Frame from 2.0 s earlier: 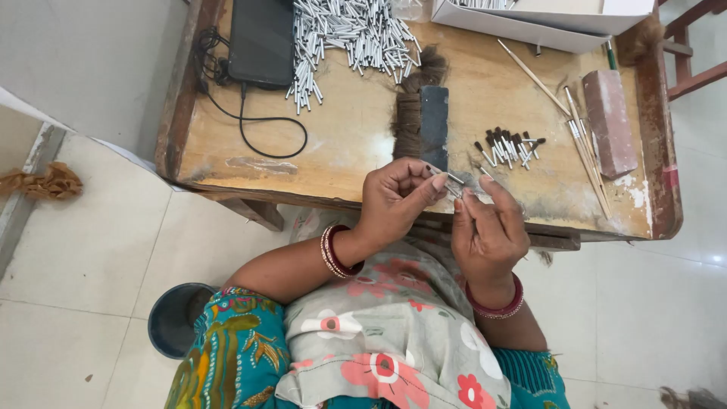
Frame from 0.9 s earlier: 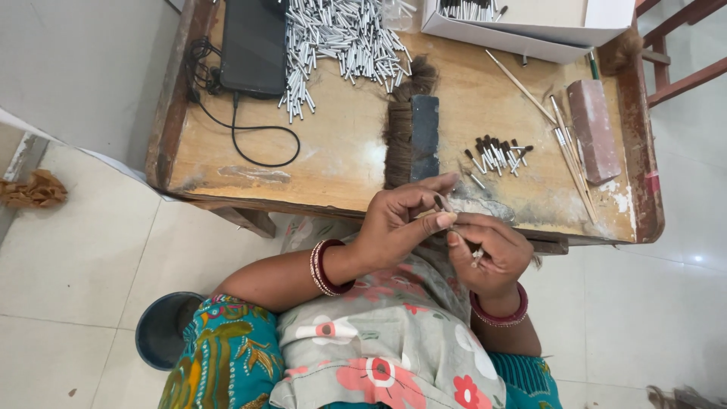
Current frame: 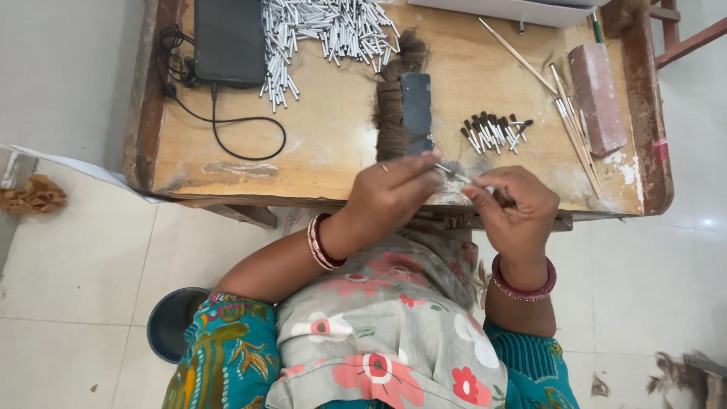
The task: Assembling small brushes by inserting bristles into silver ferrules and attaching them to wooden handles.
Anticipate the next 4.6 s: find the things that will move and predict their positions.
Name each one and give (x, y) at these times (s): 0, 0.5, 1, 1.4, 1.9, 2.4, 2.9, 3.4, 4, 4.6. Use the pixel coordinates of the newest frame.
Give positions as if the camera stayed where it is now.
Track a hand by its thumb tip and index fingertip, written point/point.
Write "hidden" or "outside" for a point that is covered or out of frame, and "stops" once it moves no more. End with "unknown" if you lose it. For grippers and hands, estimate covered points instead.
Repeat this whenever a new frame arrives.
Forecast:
thin wooden stick with metal tip: (500, 198) (466, 213) (457, 212) (458, 213) (452, 210) (463, 230) (459, 246) (500, 179) (474, 221) (465, 211)
silver ferrule with bristles: (453, 174) (412, 167) (411, 175) (412, 176) (417, 178) (430, 203) (431, 204) (481, 161) hidden hidden
silver ferrule with bristles: (436, 172) (436, 172) (436, 172) (436, 172) (436, 172) (436, 172) (436, 172) (436, 172) (434, 189) (405, 168)
left hand: (430, 181)/(431, 168) (410, 169)/(413, 165) (408, 174)/(413, 172) (408, 176)/(414, 172) (417, 182)/(415, 190) (416, 200)/(425, 197) (424, 213)/(432, 204) (393, 160)/(378, 124) (430, 198)/(437, 198) (401, 175)/(403, 171)
right hand: (475, 177)/(488, 173) (446, 198)/(453, 193) (440, 199)/(449, 195) (442, 200)/(450, 195) (437, 192)/(444, 191) (438, 216)/(444, 207) (437, 218)/(447, 212) (483, 163)/(486, 153) (434, 206)/(448, 203) (447, 204)/(453, 175)

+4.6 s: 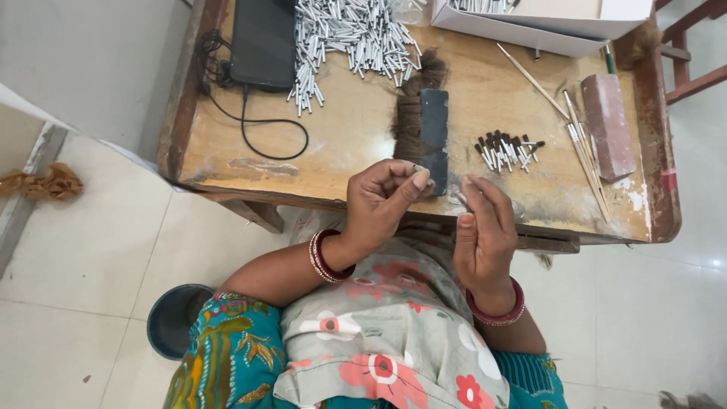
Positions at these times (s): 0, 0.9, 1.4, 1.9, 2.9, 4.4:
thin wooden stick with metal tip: (482, 218) (473, 224) (476, 237) (476, 243) (572, 198) (559, 172)
silver ferrule with bristles: (424, 174) (428, 183) (442, 211) (445, 215) (542, 162) hidden
bunch of bristled ferrules: (507, 150) (507, 150) (507, 150) (507, 150) (507, 150) (511, 165)
left hand: (419, 181)/(422, 177) (425, 184)/(427, 184) (434, 214)/(440, 204) (428, 203)/(438, 201) (471, 114)/(477, 86) (492, 180)/(506, 151)
right hand: (464, 211)/(471, 183) (447, 196)/(452, 193) (452, 222)/(455, 214) (453, 230)/(457, 222) (536, 173)/(544, 175) (526, 158)/(527, 155)

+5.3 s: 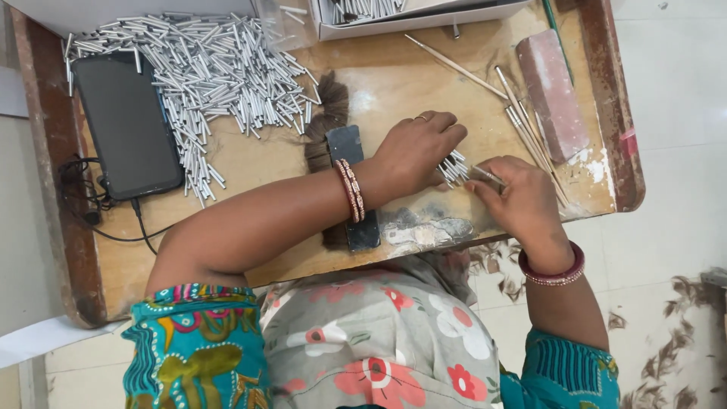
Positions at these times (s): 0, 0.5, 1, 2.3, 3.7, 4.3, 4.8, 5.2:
thin wooden stick with metal tip: (517, 187) (544, 207) (487, 191) (503, 135) stops
bunch of bristled ferrules: (451, 166) (453, 163) (452, 155) (443, 145) (416, 160) (417, 163) (424, 163) (415, 165)
left hand: (440, 187)/(458, 140) (434, 176)/(462, 145) (459, 115)/(451, 90) (468, 149)/(443, 95) (439, 162)/(446, 156) (434, 174)/(446, 171) (434, 167)/(439, 175) (429, 172)/(439, 173)
right hand: (472, 186)/(479, 172) (494, 196)/(478, 190) (496, 148)/(485, 119) (500, 148)/(471, 115) (408, 182)/(409, 135) (421, 173)/(420, 156) (452, 129)/(443, 134) (422, 158)/(429, 160)

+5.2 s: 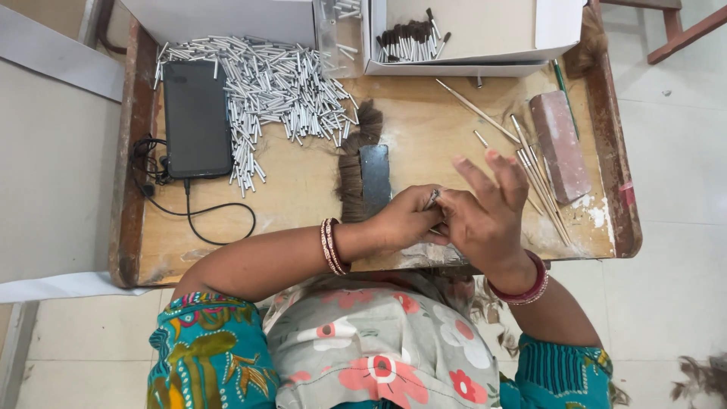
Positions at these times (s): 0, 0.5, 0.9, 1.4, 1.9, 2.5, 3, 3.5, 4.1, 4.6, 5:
bunch of bristled ferrules: (436, 202) (441, 202) (444, 207) (436, 202) (432, 208) (437, 78) (436, 58) (417, 53) (382, 44) stops
row of brown bristles: (351, 191) (351, 191) (351, 191) (351, 191) (351, 191) (351, 191) (351, 191) (351, 191) (353, 223) (357, 213) (351, 198)
left hand: (448, 209)/(457, 212) (452, 211)/(457, 215) (452, 215)/(458, 219) (448, 212)/(457, 213) (450, 221)/(462, 225) (441, 81)/(445, 77) (434, 49)/(443, 44) (397, 54)/(398, 44) (369, 242)/(361, 162) (376, 244)/(364, 164) (369, 237)/(364, 188)
right hand: (444, 193)/(450, 195) (454, 198)/(453, 185) (475, 183)/(475, 182) (446, 198)/(455, 199) (437, 200)/(439, 197) (502, 189)/(523, 176) (506, 188)/(518, 181) (479, 175)/(490, 165) (382, 230)/(394, 194) (383, 219)/(385, 205) (377, 216)/(381, 211)

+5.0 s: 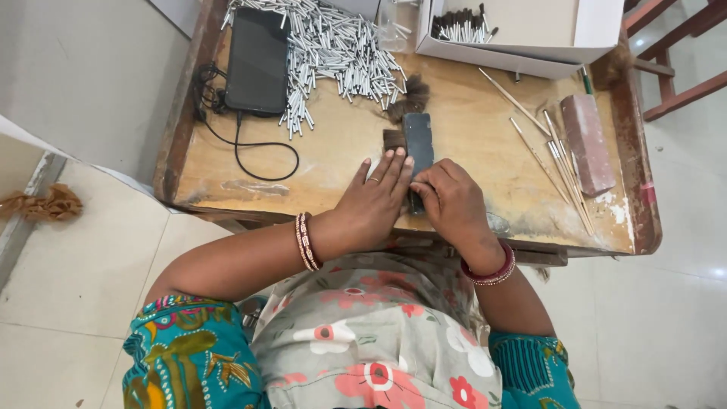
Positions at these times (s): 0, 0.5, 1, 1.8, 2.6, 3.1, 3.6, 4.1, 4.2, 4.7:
left hand: (398, 209)/(406, 161) (416, 219)/(399, 137) (367, 192)/(378, 143) (352, 158)/(333, 126) (359, 157)/(352, 137) (364, 163)/(361, 150) (359, 167)/(360, 150) (373, 190)/(377, 156) (369, 191)/(374, 158) (332, 240)/(333, 224)
right hand: (417, 185)/(422, 180) (454, 229)/(466, 201) (407, 215)/(413, 200) (628, 220)/(634, 213) (606, 221)/(616, 212) (526, 185)/(529, 187) (403, 168)/(407, 167) (390, 188)/(391, 155) (390, 188)/(391, 156) (435, 170)/(433, 151)

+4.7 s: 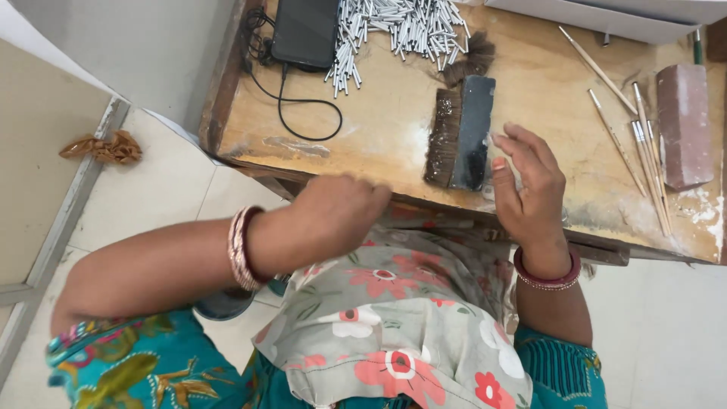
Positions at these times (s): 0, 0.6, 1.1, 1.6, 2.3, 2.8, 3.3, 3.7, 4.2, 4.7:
small tuft of brown bristles: hidden hidden (440, 188) (488, 192) (471, 215) (468, 208) (528, 223) (538, 220) (497, 210) (496, 216)
left hand: (370, 223)/(372, 206) (428, 170)/(423, 115) (434, 196)/(436, 166) (438, 196)/(435, 183) (468, 213)/(457, 215) (461, 204)/(453, 212) (373, 98)/(373, 87) (365, 87)/(365, 78) (479, 194)/(482, 189) (472, 197)/(478, 197)
right hand: (493, 161)/(494, 139) (465, 189)/(475, 181) (449, 187)/(455, 188) (475, 187)/(483, 181) (476, 215)/(480, 216) (462, 215)/(470, 199) (513, 218)/(518, 214) (524, 213)/(530, 210) (505, 217)/(504, 210) (498, 222)/(506, 214)

